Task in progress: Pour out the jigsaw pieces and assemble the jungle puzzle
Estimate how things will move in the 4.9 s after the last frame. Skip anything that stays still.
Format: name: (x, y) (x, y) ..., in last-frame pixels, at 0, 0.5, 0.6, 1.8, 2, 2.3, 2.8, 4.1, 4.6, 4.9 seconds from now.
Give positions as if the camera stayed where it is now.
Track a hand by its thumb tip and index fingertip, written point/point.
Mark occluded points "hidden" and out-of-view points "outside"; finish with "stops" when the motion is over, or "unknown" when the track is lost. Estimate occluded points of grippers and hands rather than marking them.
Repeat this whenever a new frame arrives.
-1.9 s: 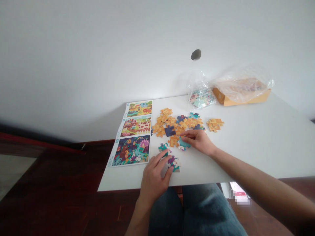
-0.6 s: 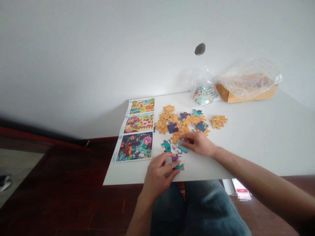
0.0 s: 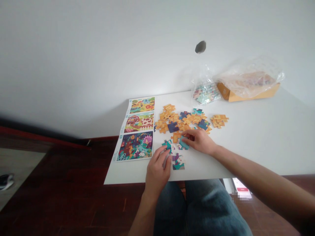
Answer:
left hand: (169, 157)/(171, 151) (166, 153)/(171, 151) (166, 152)/(171, 150) (165, 152)/(172, 149) (165, 152)/(172, 148) (166, 152)/(174, 149) (166, 152)/(174, 147) (164, 154)/(174, 145) stops
right hand: (183, 140)/(181, 136) (181, 140)/(179, 137) (180, 139)/(179, 137) (180, 138)/(177, 136) (178, 139)/(177, 137) (178, 137)/(179, 137) (175, 144)/(177, 136) (185, 135)/(181, 132) (178, 145)/(176, 139) (178, 145)/(177, 140)

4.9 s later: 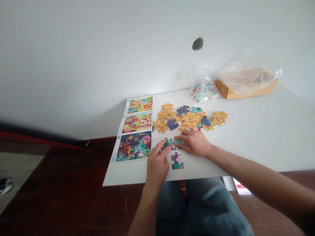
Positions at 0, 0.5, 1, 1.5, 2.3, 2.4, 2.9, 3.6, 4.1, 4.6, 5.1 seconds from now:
dark purple puzzle piece: (173, 124) (173, 124) (172, 124) (171, 124) (166, 120) (167, 119) (171, 121) (169, 119) (166, 120) hidden hidden
blue puzzle piece with pink petals: (181, 111) (181, 111) (181, 111) (181, 111) (181, 111) (181, 111) (181, 111) (181, 111) (179, 108) (170, 114) (171, 115)
left hand: (163, 154)/(173, 145) (162, 154)/(172, 144) (175, 134)/(180, 126) (175, 124)/(177, 118) (169, 123)/(165, 113) (168, 123)/(166, 114) (175, 124)/(175, 116) (178, 126)/(178, 120) (174, 118)/(170, 108) (169, 113)/(166, 114) (169, 113)/(166, 114)
right hand: (177, 145)/(176, 139) (199, 114)/(199, 108) (193, 118)/(192, 113) (195, 113)/(196, 111) (199, 113)/(199, 111) (203, 108)/(202, 108) (193, 122)/(191, 115) (188, 108)/(186, 104) (181, 112)/(176, 103) (196, 111)/(194, 106) (195, 112)/(192, 107)

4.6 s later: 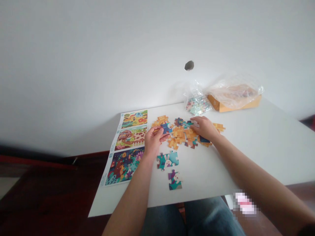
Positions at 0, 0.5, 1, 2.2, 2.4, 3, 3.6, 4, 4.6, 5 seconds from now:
blue puzzle piece with pink petals: (166, 128) (167, 129) (167, 130) (174, 132) (174, 131) (173, 130) (172, 130) (173, 131) (173, 131) (169, 131)
teal and navy patterned puzzle piece: (188, 124) (187, 124) (188, 124) (181, 128) (180, 128) (183, 124) (183, 125) (182, 127) (180, 129) (182, 130)
left hand: (164, 128)/(161, 128) (164, 128)/(162, 129) (165, 128)/(163, 129) (176, 134)/(173, 131) (175, 133)/(172, 131) (173, 133)/(169, 130) (172, 133)/(168, 129) (173, 133)/(170, 130) (174, 133)/(170, 131) (169, 132)/(167, 131)
right hand: (191, 125)/(189, 119) (190, 126)/(188, 120) (190, 126)/(188, 120) (186, 127)/(186, 127) (185, 127)/(186, 128) (188, 123)/(191, 129) (188, 123)/(190, 130) (188, 123)/(190, 129) (184, 127)/(183, 127) (188, 128)/(187, 120)

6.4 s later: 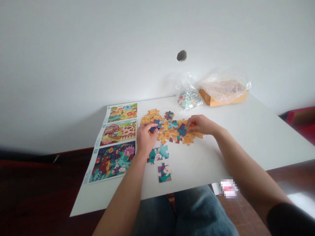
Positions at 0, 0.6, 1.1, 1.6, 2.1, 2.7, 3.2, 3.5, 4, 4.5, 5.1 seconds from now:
teal puzzle piece with white rabbit: (155, 155) (155, 155) (155, 155) (155, 155) (155, 155) (155, 155) (155, 155) (155, 155) (155, 155) (155, 155) (149, 159)
light turquoise puzzle piece: (164, 151) (164, 151) (164, 151) (164, 151) (164, 151) (164, 151) (164, 151) (164, 151) (164, 151) (164, 151) (155, 163)
dark purple puzzle piece: hidden hidden hidden (151, 129) (163, 137) (160, 138) stops
navy blue puzzle piece with teal edge: (182, 130) (179, 126) hidden hidden hidden hidden (188, 124) stops
puzzle picture sheet: (116, 138) (116, 138) (116, 138) (116, 138) (116, 138) (115, 139) (106, 139) (109, 140) (120, 138) stops
left hand: (155, 129)/(158, 125) (157, 131)/(154, 123) (152, 125)/(150, 122) (144, 122)/(146, 121) (160, 129)/(163, 129) (139, 125)/(138, 120) (118, 131)/(117, 128) (119, 131)/(119, 127) (132, 131)/(130, 125) (132, 131)/(131, 126) (154, 177)/(162, 169)
right hand: (187, 131)/(189, 128) (184, 127)/(188, 129) (167, 134)/(165, 124) (176, 127)/(174, 121) (166, 132)/(163, 124) (171, 128)/(170, 124) (142, 144)/(139, 137) (136, 139)/(133, 133) (145, 130)/(140, 125) (143, 126)/(139, 123) (173, 185)/(163, 179)

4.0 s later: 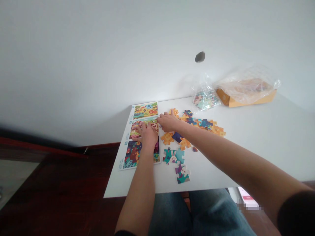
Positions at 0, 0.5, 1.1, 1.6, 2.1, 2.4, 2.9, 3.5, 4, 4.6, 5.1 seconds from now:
purple and green corner piece with white flower: (182, 174) (182, 174) (184, 174) (186, 174) (188, 174) (188, 173) (187, 173) (188, 174) (187, 174) (191, 171) (193, 165)
left hand: (152, 127)/(150, 122) (152, 127)/(151, 123) (175, 169)/(183, 163) (170, 169)/(178, 157) (167, 170)/(174, 156) (170, 171)/(178, 162) (173, 170)/(181, 161) (167, 169)/(173, 158) (167, 170)/(173, 158) (173, 168)/(179, 159) (175, 167)/(179, 161)
right hand: (164, 127)/(159, 122) (162, 123)/(158, 121) (194, 179)/(183, 172) (194, 182)/(189, 175) (196, 174)/(192, 163) (195, 176)/(190, 167) (194, 178)/(188, 169) (196, 174)/(193, 164) (195, 182)/(192, 168) (199, 173)/(196, 166) (200, 166)/(197, 160)

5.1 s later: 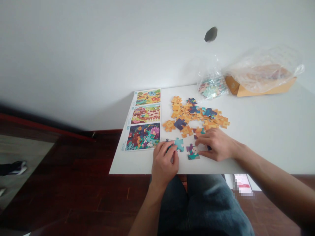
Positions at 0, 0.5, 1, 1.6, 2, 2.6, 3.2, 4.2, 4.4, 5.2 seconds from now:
purple and green corner piece with white flower: (192, 152) (190, 154) (190, 153) (191, 156) (190, 161) (186, 160) (187, 158) (185, 155) stops
left hand: (175, 152)/(179, 147) (176, 152)/(180, 147) (177, 153)/(181, 148) (173, 152)/(179, 144) (174, 151)/(180, 144) (177, 152)/(183, 146) (175, 153)/(182, 145) (179, 153)/(182, 146) (180, 153)/(182, 146) (182, 157)/(188, 150)
right hand: (200, 152)/(197, 147) (197, 155)/(195, 149) (197, 154)/(195, 148) (197, 158)/(195, 152) (196, 161)/(191, 156) (193, 160)/(188, 154) (193, 167)/(190, 152) (189, 162)/(187, 151) (189, 162)/(187, 151) (197, 138)/(191, 136)

